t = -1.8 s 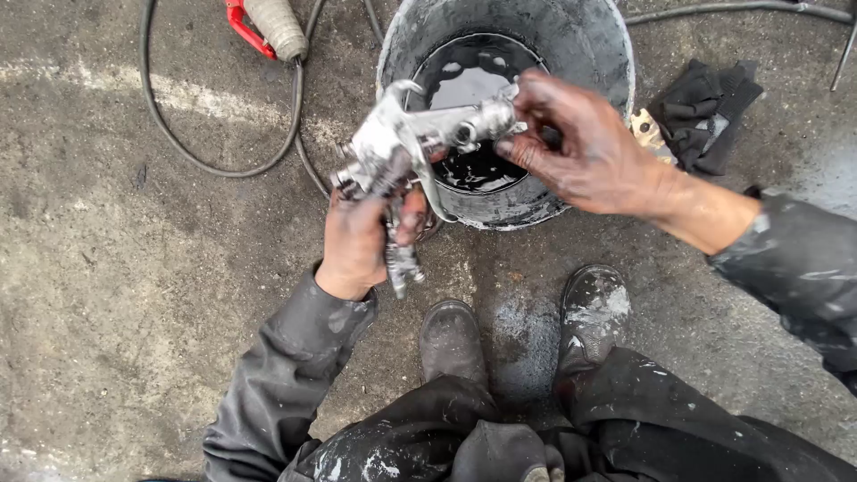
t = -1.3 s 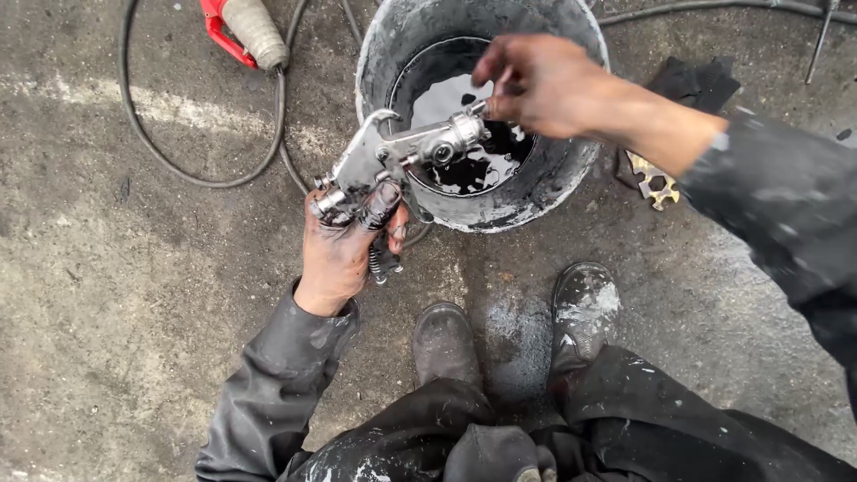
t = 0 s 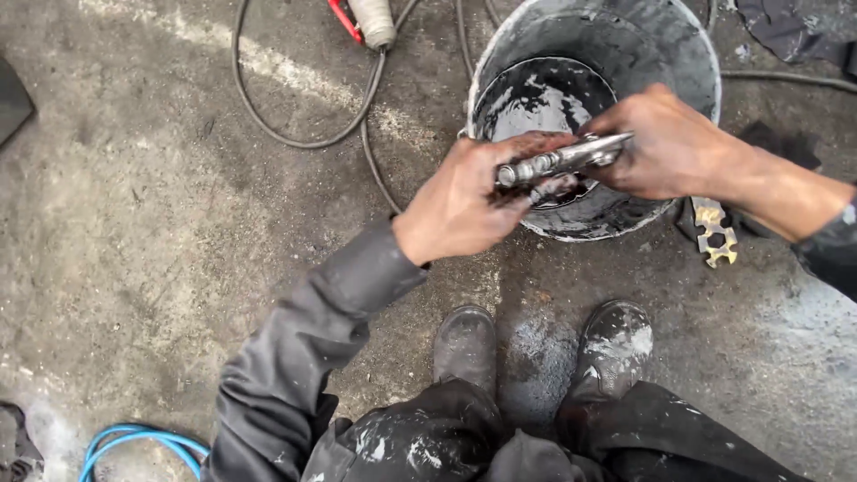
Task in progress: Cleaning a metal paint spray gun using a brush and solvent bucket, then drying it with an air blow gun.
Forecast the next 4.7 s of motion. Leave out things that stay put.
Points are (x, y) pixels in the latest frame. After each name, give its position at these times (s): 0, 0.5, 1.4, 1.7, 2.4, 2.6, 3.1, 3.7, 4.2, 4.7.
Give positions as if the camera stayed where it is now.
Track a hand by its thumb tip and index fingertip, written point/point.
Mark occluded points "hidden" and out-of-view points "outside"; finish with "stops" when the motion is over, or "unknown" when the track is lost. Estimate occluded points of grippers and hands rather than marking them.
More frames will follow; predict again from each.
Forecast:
metal paint spray gun: (552, 165) (510, 141) (533, 181) (528, 186) (518, 174) (507, 165) (459, 155) (440, 164) (400, 192) (393, 156)
small metal nozzle cap: (595, 148) (620, 140) (631, 182) (632, 178) (636, 166) (626, 194) (599, 136) hidden hidden hidden
left hand: (533, 187)/(571, 154) (501, 183)/(511, 167) (524, 204)/(537, 231) (537, 207)/(530, 255) (520, 206)/(528, 209) (511, 196)/(518, 196) (457, 182)/(492, 172) (432, 181)/(467, 190) (377, 177)/(427, 164) (375, 166)/(419, 191)
right hand: (609, 155)/(592, 161) (610, 182)/(614, 137) (635, 201)/(645, 178) (630, 176)/(633, 196) (617, 196)/(609, 154) (629, 165)/(587, 142) (578, 93)/(571, 79) (585, 152)/(582, 134) (541, 176)/(550, 186) (554, 135)/(565, 148)

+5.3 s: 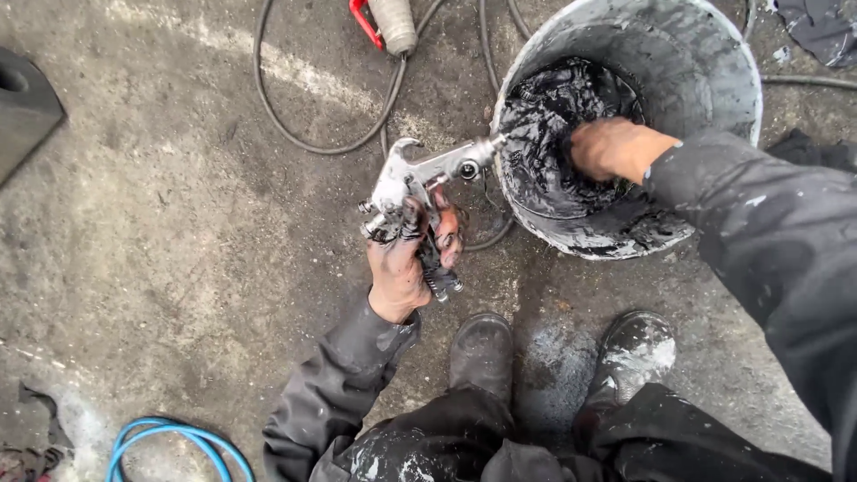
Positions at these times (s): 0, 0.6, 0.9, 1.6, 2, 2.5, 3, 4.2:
metal paint spray gun: (406, 187) (472, 177) (510, 183) (540, 199) (540, 186) (518, 169) (515, 173) (516, 166)
twisted-wire cleaning brush: hidden hidden hidden (652, 172) (635, 170) (654, 194) (625, 184) (645, 185)
left hand: (418, 211)/(437, 199) (487, 208)/(499, 203) (532, 215)/(537, 204) (529, 232)/(552, 188) (545, 213)/(554, 182) (530, 201)/(544, 193) (529, 218)/(538, 202) (525, 202)/(537, 186)
right hand: (584, 141)/(591, 149) (718, 195)/(720, 189) (666, 204)/(647, 182) (655, 177)/(651, 192) (659, 160)/(655, 170) (673, 219)/(692, 220) (650, 186)/(655, 176) (667, 194)/(676, 191)

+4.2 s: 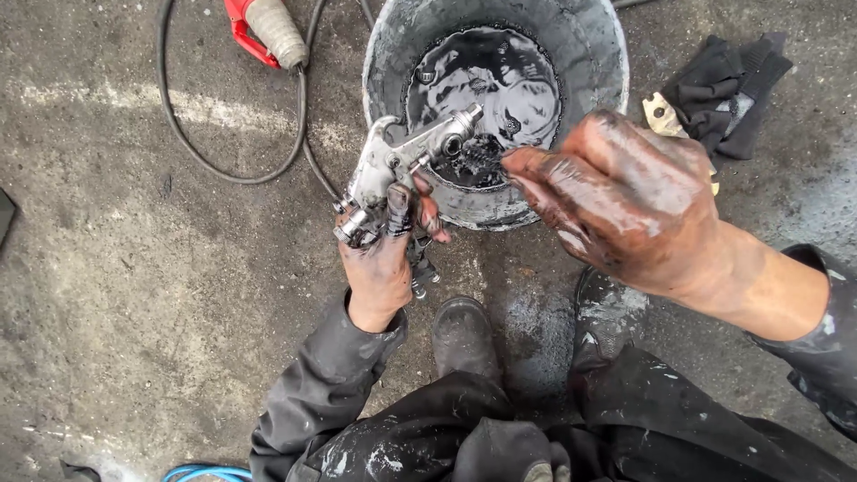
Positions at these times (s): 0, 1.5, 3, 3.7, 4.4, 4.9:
metal paint spray gun: (383, 167) (406, 173) (423, 169) (344, 153) (391, 181) (386, 178)
twisted-wire cleaning brush: (495, 159) (491, 138) hidden (527, 145) (499, 167) (529, 129)
left hand: (402, 201)/(414, 181) (422, 211)/(428, 175) (428, 199)/(432, 161) (373, 178)/(381, 165) (416, 208)/(417, 181) (404, 205)/(428, 193)
right hand: (522, 163)/(524, 159) (506, 142)/(503, 148) (511, 138)/(535, 178) (545, 150)/(560, 168) (527, 167)/(536, 170) (563, 148)/(573, 118)

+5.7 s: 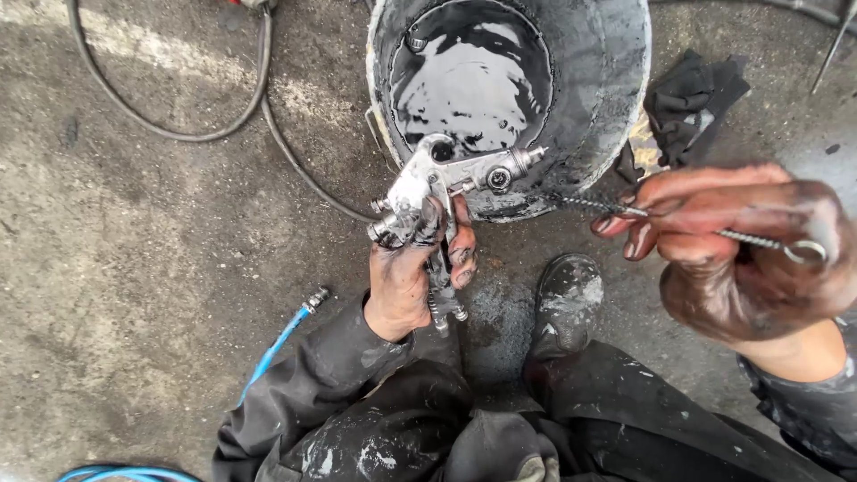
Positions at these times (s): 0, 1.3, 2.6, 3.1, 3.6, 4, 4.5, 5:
metal paint spray gun: (426, 187) (419, 189) (421, 187) (429, 194) (426, 190) (426, 183) (409, 180) (420, 191)
twisted-wire cleaning brush: (656, 217) (581, 197) (579, 192) (558, 188) (545, 204) (556, 197) (545, 203) (574, 189)
left hand: (439, 214)/(463, 211) (443, 224)/(451, 207) (447, 220)/(463, 213) (450, 222)/(446, 186) (460, 214)/(442, 162) (458, 215)/(454, 188) (449, 213)/(443, 181) (455, 215)/(425, 147)
right hand: (668, 223)/(654, 223) (549, 201)/(555, 180) (544, 197)/(593, 144) (535, 186)/(538, 172) (526, 188)/(534, 159) (525, 168)/(545, 165) (510, 165)/(523, 178) (508, 181)/(516, 178)

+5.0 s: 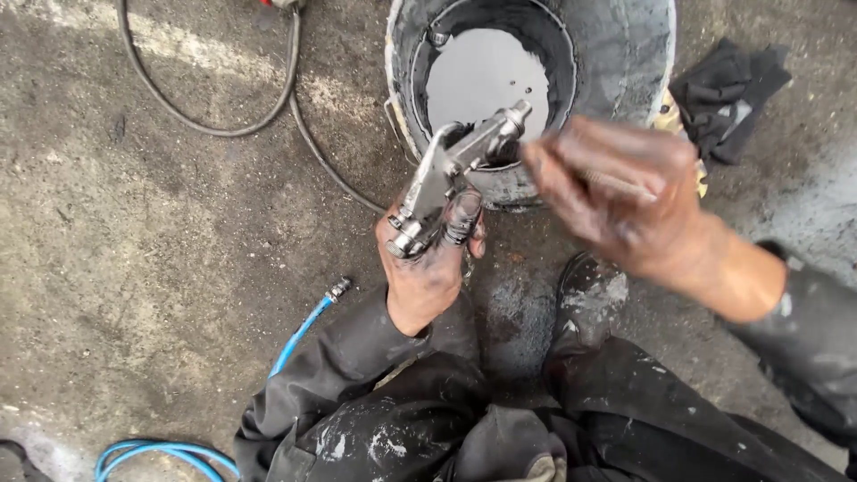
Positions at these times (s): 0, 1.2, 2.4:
metal paint spray gun: (437, 177) (423, 176) (514, 105)
twisted-wire cleaning brush: (589, 174) (588, 212) outside
left hand: (471, 200)/(443, 134) (448, 208)/(459, 199) (518, 149)/(527, 110)
right hand: (524, 167)/(531, 163) (552, 191)/(557, 185) outside

